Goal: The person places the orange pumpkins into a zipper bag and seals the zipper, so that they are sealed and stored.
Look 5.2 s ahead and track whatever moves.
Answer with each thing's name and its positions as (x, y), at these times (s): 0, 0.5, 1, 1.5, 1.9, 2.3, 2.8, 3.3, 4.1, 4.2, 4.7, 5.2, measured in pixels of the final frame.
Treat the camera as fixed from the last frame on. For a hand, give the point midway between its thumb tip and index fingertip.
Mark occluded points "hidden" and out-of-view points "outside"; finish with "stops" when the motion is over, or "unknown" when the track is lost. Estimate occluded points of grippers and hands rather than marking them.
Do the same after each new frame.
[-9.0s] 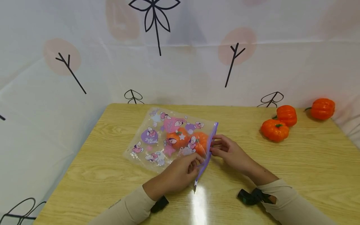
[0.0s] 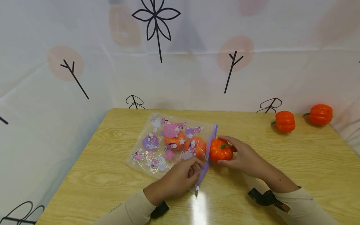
small orange pumpkin: (220, 151) (218, 152) (215, 154) (214, 154) (211, 153) (209, 153) (209, 151) (209, 149) (206, 152) (205, 152) (205, 148) (206, 145)
right hand: (223, 150) (220, 153) (219, 155) (218, 155) (218, 153) (217, 154) (216, 152) (216, 150) (212, 154) (211, 154) (211, 150) (213, 145)

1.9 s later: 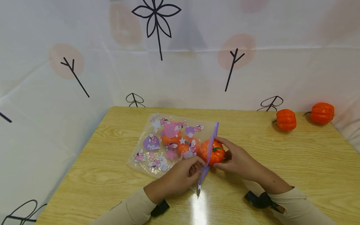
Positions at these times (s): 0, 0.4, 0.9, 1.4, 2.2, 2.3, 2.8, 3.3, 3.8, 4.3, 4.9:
small orange pumpkin: (213, 153) (210, 153) (210, 150) (210, 148) (207, 151) (207, 151) (206, 147) (207, 144) (205, 145) (203, 144) (202, 144)
right hand: (219, 152) (219, 153) (218, 151) (218, 149) (214, 153) (213, 154) (212, 149) (214, 144) (216, 145) stops

